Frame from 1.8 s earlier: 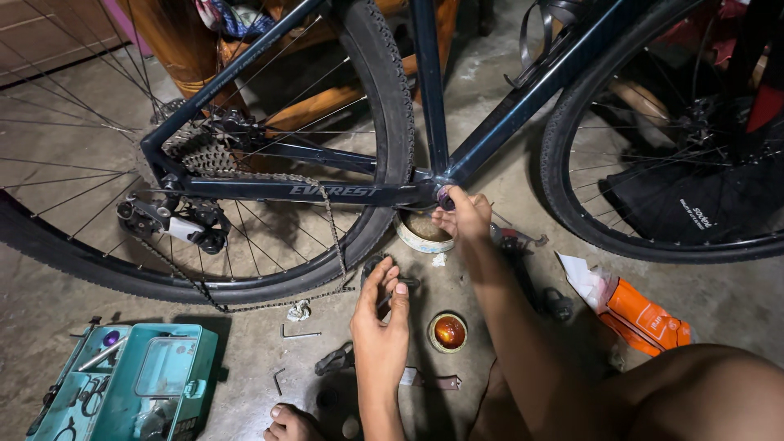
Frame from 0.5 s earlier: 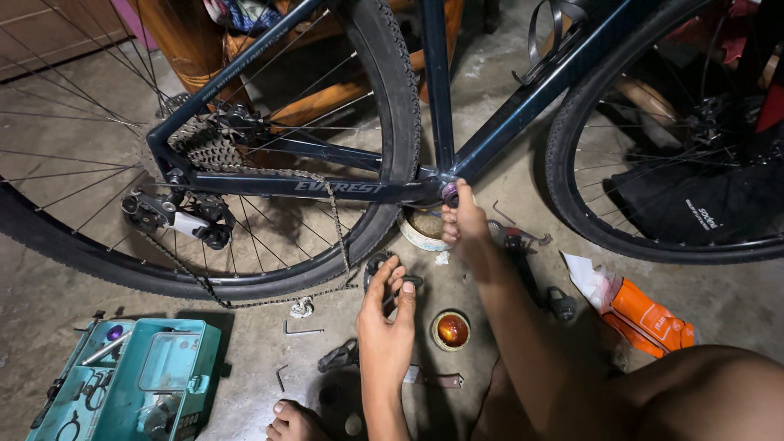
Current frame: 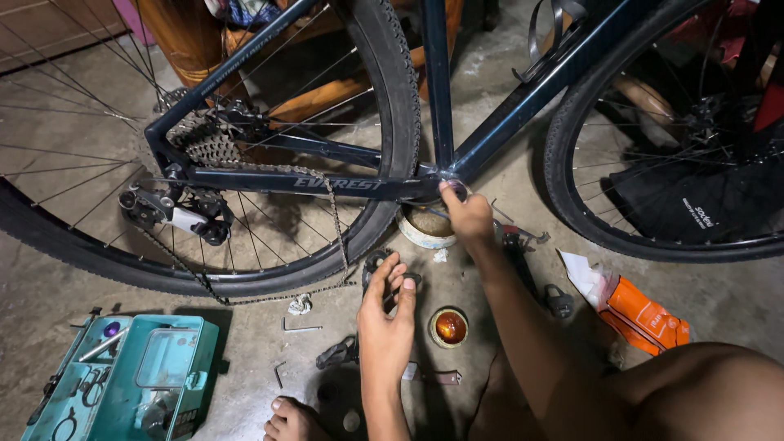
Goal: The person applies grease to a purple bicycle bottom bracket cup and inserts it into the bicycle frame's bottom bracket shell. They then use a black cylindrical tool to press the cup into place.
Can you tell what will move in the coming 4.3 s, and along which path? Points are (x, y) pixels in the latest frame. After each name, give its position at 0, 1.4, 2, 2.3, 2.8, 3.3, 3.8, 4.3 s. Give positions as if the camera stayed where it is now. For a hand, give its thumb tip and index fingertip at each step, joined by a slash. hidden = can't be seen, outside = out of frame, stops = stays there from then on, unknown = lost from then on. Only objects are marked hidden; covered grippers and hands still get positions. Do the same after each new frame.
left hand: (409, 280)/(394, 256) (397, 279)/(382, 255) (395, 279)/(381, 256) (396, 280)/(380, 257) (401, 281)/(384, 258) (398, 281)/(383, 258) (393, 280)/(378, 256) (392, 280)/(376, 257)
right hand: (442, 185)/(455, 212) (470, 176)/(445, 199) (439, 189)/(461, 197) (442, 189)/(457, 191) (441, 193)/(456, 195) (456, 178)/(454, 206) (439, 193)/(460, 197) (447, 178)/(450, 206)

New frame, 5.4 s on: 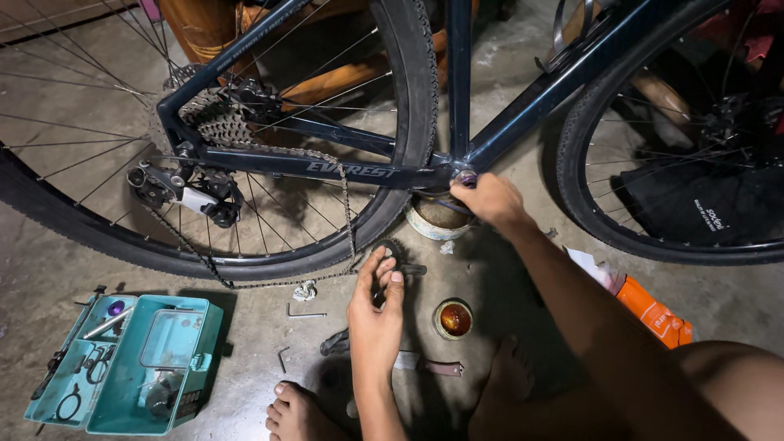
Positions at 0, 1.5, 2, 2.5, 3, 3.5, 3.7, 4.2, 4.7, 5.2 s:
right hand: (454, 187)/(472, 193) (450, 187)/(480, 178) (473, 166)/(462, 179) (447, 183)/(471, 166) (462, 180)/(461, 191) (461, 171)/(459, 182) (449, 184)/(483, 176) (463, 178)/(474, 189) (471, 167)/(459, 183) (460, 174)/(469, 182)

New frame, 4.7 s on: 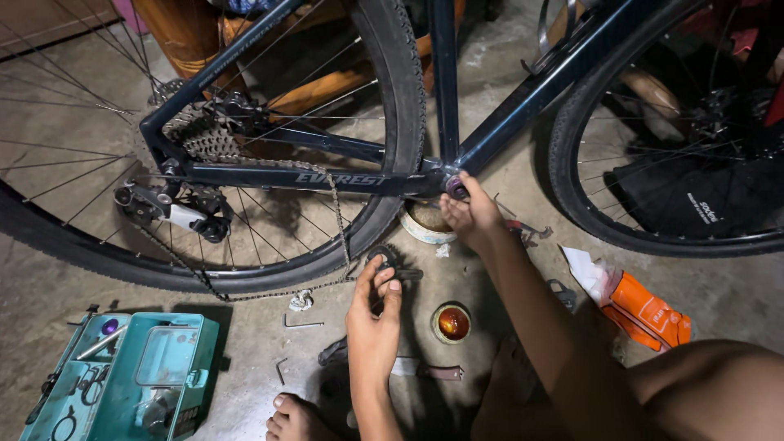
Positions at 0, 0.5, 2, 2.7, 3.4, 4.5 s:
right hand: (461, 169)/(450, 186) (450, 177)/(459, 184) (448, 168)/(447, 184) (449, 174)/(469, 174) (441, 185)/(459, 178) (446, 176)/(454, 189)

